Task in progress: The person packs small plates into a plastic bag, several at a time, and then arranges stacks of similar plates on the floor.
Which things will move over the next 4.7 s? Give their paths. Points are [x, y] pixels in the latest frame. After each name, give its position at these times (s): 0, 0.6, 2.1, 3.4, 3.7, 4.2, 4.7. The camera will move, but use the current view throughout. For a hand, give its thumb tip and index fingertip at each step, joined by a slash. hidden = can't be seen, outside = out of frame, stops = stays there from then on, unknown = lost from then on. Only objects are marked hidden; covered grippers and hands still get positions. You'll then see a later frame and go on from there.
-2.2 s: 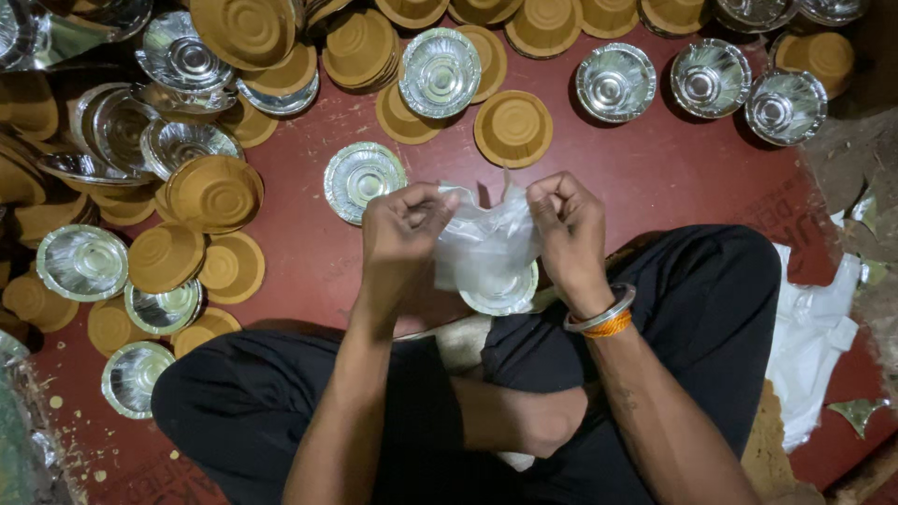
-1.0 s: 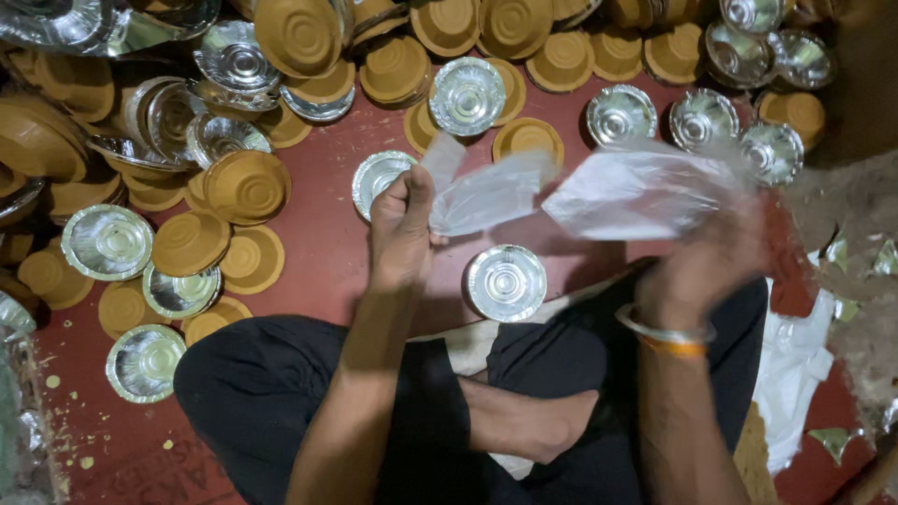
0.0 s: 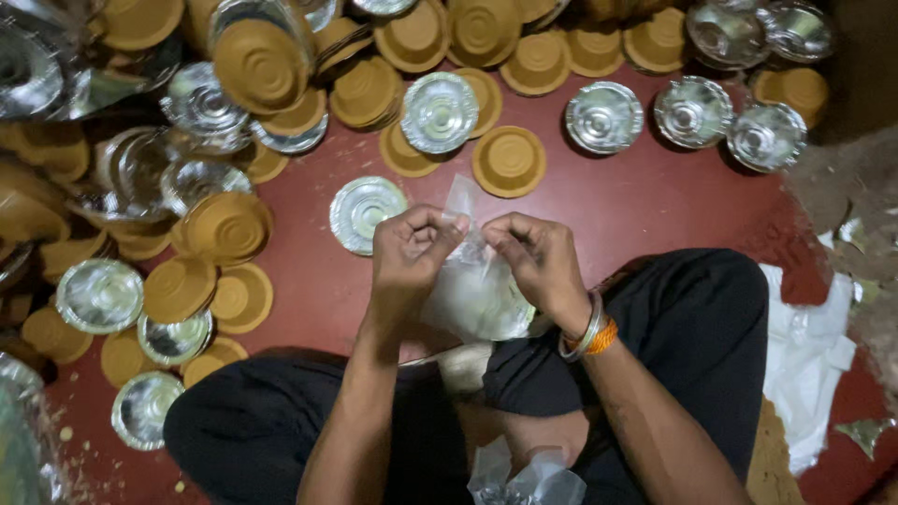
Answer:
clear plastic bag: [474, 278] [516, 245] [512, 283] [497, 275] [493, 258] [509, 221] hidden
stack of foil plates: [497, 302] [497, 302] [510, 304] [499, 292] [495, 272] [509, 233] hidden
left hand: [463, 228]/[464, 230] [457, 225]/[462, 239] [499, 245]/[493, 243] [495, 242]/[493, 250] [476, 223]/[468, 226] [493, 231]/[485, 219] [610, 171]/[595, 150]
right hand: [492, 233]/[486, 234] [558, 200]/[548, 183] [515, 222]/[506, 222] [515, 227]/[505, 214] [490, 238]/[488, 233] [518, 197]/[516, 178] outside

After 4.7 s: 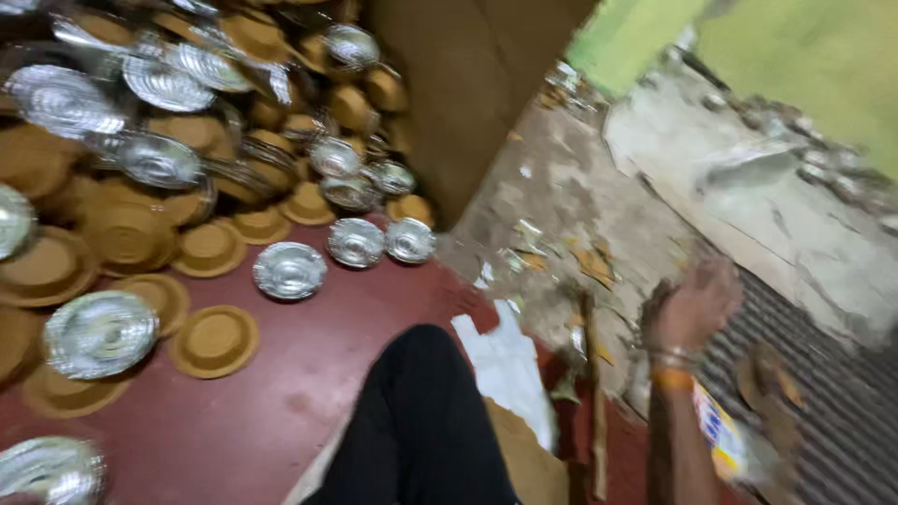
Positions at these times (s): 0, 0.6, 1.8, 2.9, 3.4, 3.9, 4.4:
small stack of foil plates: [45, 480] [143, 480] hidden hidden hidden hidden hidden
stack of foil plates: [289, 269] [289, 269] [393, 220] [317, 349] [318, 327] [301, 339] outside
brown paper plate: [154, 304] [154, 304] [256, 323] [208, 448] outside [237, 490] hidden
brown paper plate: [70, 386] [70, 386] [189, 394] outside outside hidden hidden
left hand: [330, 362]/[316, 350] [149, 504]/outside [248, 371]/[217, 335] [211, 453]/[166, 427] outside outside/[195, 500] outside/[205, 486]
right hand: [653, 301]/[659, 279] [302, 386]/[294, 353] [389, 248]/[391, 234] [303, 348]/[307, 332] [277, 353]/[276, 334] [270, 364]/[268, 345] outside/[208, 476]

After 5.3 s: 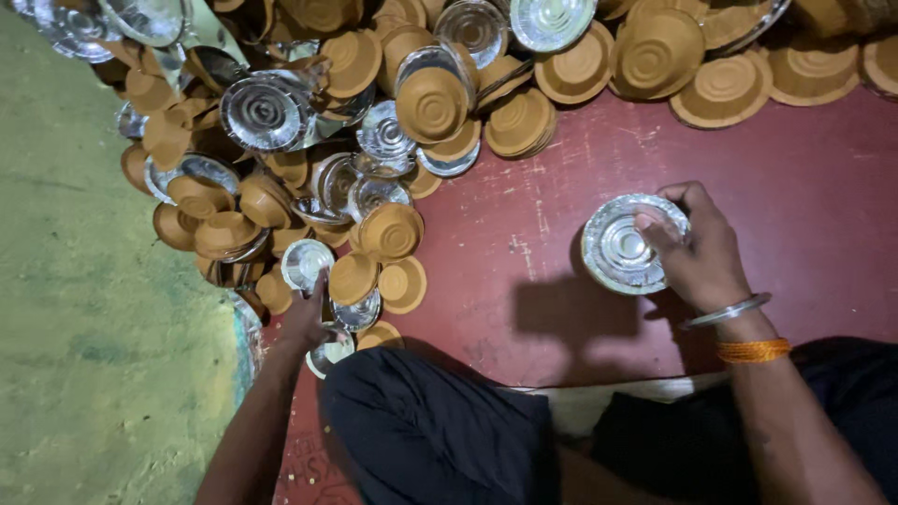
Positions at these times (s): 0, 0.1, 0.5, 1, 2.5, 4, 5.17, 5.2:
stack of foil plates: [633, 244] [633, 246] [629, 236] [663, 210] [588, 263] [612, 247] [586, 275] [587, 268]
foil plate: [307, 265] [324, 259] [403, 274] [528, 271] [528, 271] hidden hidden hidden
foil plate: [331, 353] [346, 345] [442, 347] [501, 325] [494, 251] hidden hidden hidden
foil plate: [356, 307] [379, 300] [475, 255] [621, 257] hidden hidden hidden hidden
brown paper plate: [352, 276] [368, 280] [453, 237] [596, 227] hidden hidden hidden hidden
brown paper plate: [401, 283] [401, 283] [528, 234] hidden [705, 194] stops
brown paper plate: [416, 315] [424, 312] [456, 300] [554, 322] [554, 322] [542, 281] hidden hidden
foil plate: hidden hidden [445, 187] [501, 187] stops
left hand: [340, 344]/[318, 268] [350, 340]/[337, 261] [443, 313]/[417, 257] [488, 313]/[501, 273] [485, 270]/[460, 236] [542, 294]/[534, 250] [370, 220]/[328, 200] [361, 222]/[316, 205]
right hand: [639, 221]/[662, 200] [641, 222]/[662, 201] [638, 213]/[662, 195] [682, 196]/[711, 174] [601, 254]/[609, 212] [608, 259]/[643, 204] [586, 292]/[586, 222] [590, 285]/[590, 216]

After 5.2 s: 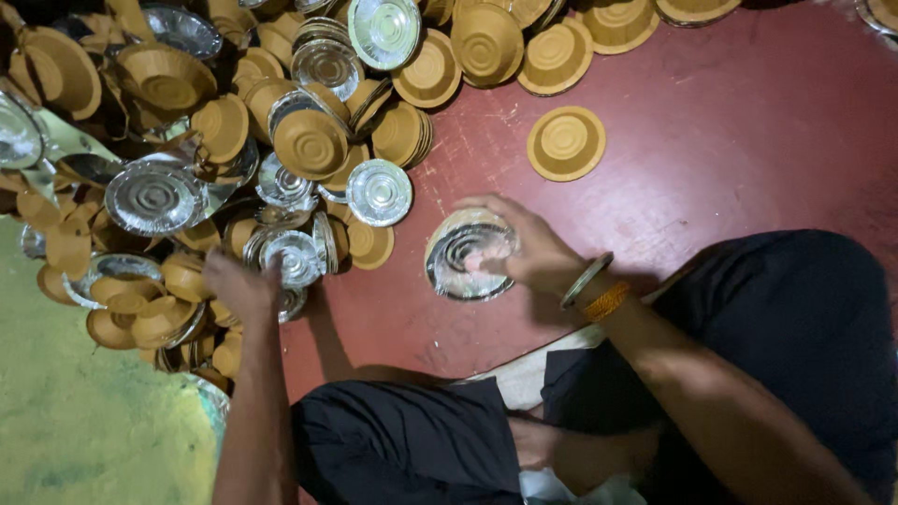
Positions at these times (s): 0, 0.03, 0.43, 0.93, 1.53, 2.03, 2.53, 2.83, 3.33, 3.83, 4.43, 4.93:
stack of foil plates: [471, 254] [472, 247] [467, 239] [469, 240] [485, 180] [489, 227] [478, 226] [561, 154] [562, 133] [523, 227] [522, 238] [426, 276]
brown paper plate: [565, 143] [565, 143] [565, 143] [565, 143] [565, 143] [517, 256] [535, 274] [535, 274] [513, 273] hidden hidden hidden
small stack of foil plates: [290, 260] [290, 260] [260, 296] [324, 255] [375, 200] [416, 228] [442, 218] hidden hidden hidden hidden hidden
brown paper plate: [368, 241] [368, 241] [368, 241] [368, 241] [368, 241] [368, 241] [446, 289] [462, 259] hidden hidden hidden hidden
left hand: [283, 259]/[233, 254] [276, 264]/[224, 261] [252, 292]/[220, 299] [320, 274]/[325, 261] [361, 210]/[355, 217] [399, 236]/[397, 235] [426, 265]/[427, 267] [478, 262]/[452, 235] [516, 280]/[482, 242] [452, 236]/[476, 211] [470, 265]/[473, 226] [452, 314]/[416, 230]
right hand: [476, 270]/[457, 204] [478, 262]/[460, 196] [476, 252]/[463, 187] [474, 251]/[464, 193] [488, 194]/[526, 121] [498, 236]/[504, 203] [482, 232]/[502, 163] [562, 164]/[570, 155] [591, 153]/[575, 136] [523, 233]/[510, 204] [555, 205]/[559, 182] [480, 267]/[444, 263]

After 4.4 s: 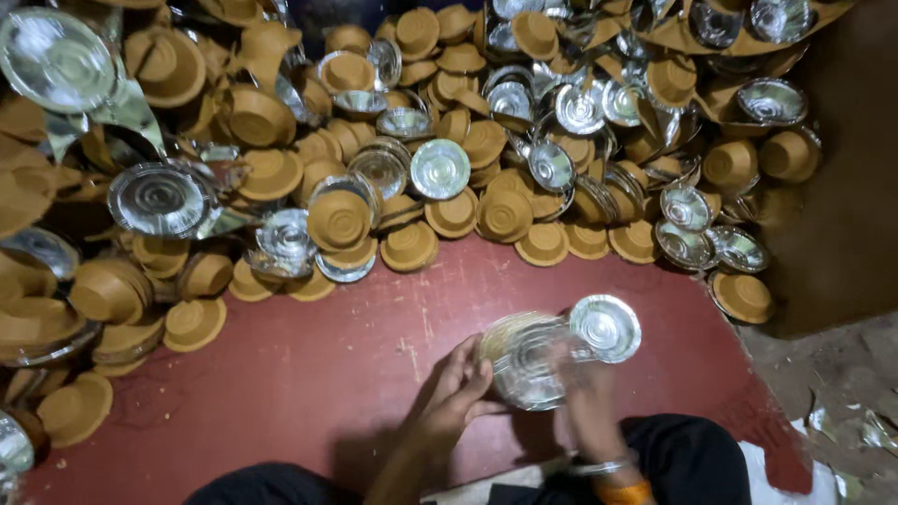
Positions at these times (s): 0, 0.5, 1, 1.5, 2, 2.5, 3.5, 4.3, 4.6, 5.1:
clear plastic bag: outside outside outside outside outside outside outside [544, 493] [532, 389] [501, 414]
stack of foil plates: [528, 361] [482, 359] [450, 351] [453, 355] [448, 351] [446, 350] [470, 376] [497, 420] [507, 436] [507, 436]
small stack of greenish foil plates: hidden hidden hidden hidden hidden hidden [460, 348] [395, 332] stops
left hand: [490, 366]/[489, 338] [489, 395]/[458, 321] [446, 367]/[401, 314] [464, 377]/[405, 315] [464, 377]/[403, 311] [464, 377]/[403, 312] [463, 383]/[442, 325] [454, 354]/[468, 355] [463, 360]/[505, 354] [464, 357]/[481, 363]
right hand: [558, 345]/[558, 331] [534, 361]/[521, 347] [509, 386]/[500, 372] [511, 388]/[505, 385] [509, 385]/[495, 358] [493, 388]/[495, 367] [497, 386]/[502, 366] [561, 419]/[553, 424] [545, 355]/[550, 353] [533, 381]/[543, 356]

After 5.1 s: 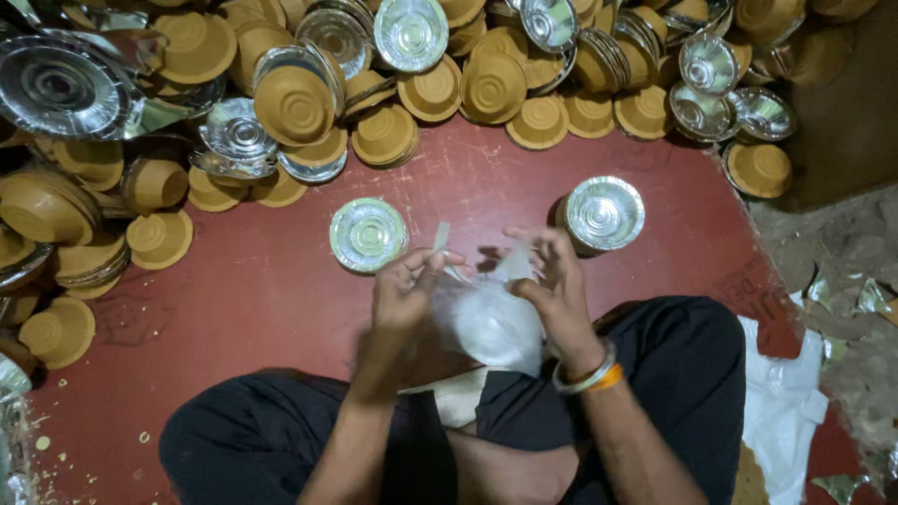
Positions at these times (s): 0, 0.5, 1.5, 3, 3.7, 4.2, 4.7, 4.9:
clear plastic bag: [484, 309] [478, 311] [454, 301] [466, 298] [456, 300] [471, 277] [485, 270] [483, 276]
stack of foil plates: [491, 323] [491, 323] [491, 323] [491, 323] [491, 323] [478, 276] [477, 265] [473, 273]
left hand: [439, 254]/[458, 259] [461, 273]/[464, 270] [434, 263]/[437, 257] [441, 243]/[447, 272] [403, 234]/[414, 242] [420, 269]/[430, 273] [450, 274]/[446, 277] [459, 283]/[444, 285]
right hand: [515, 273]/[526, 245] [474, 288]/[476, 283] [475, 300]/[474, 293] [475, 291]/[456, 295] [511, 277]/[494, 277] [498, 289]/[495, 232] [535, 298]/[532, 282] [525, 279]/[521, 256]

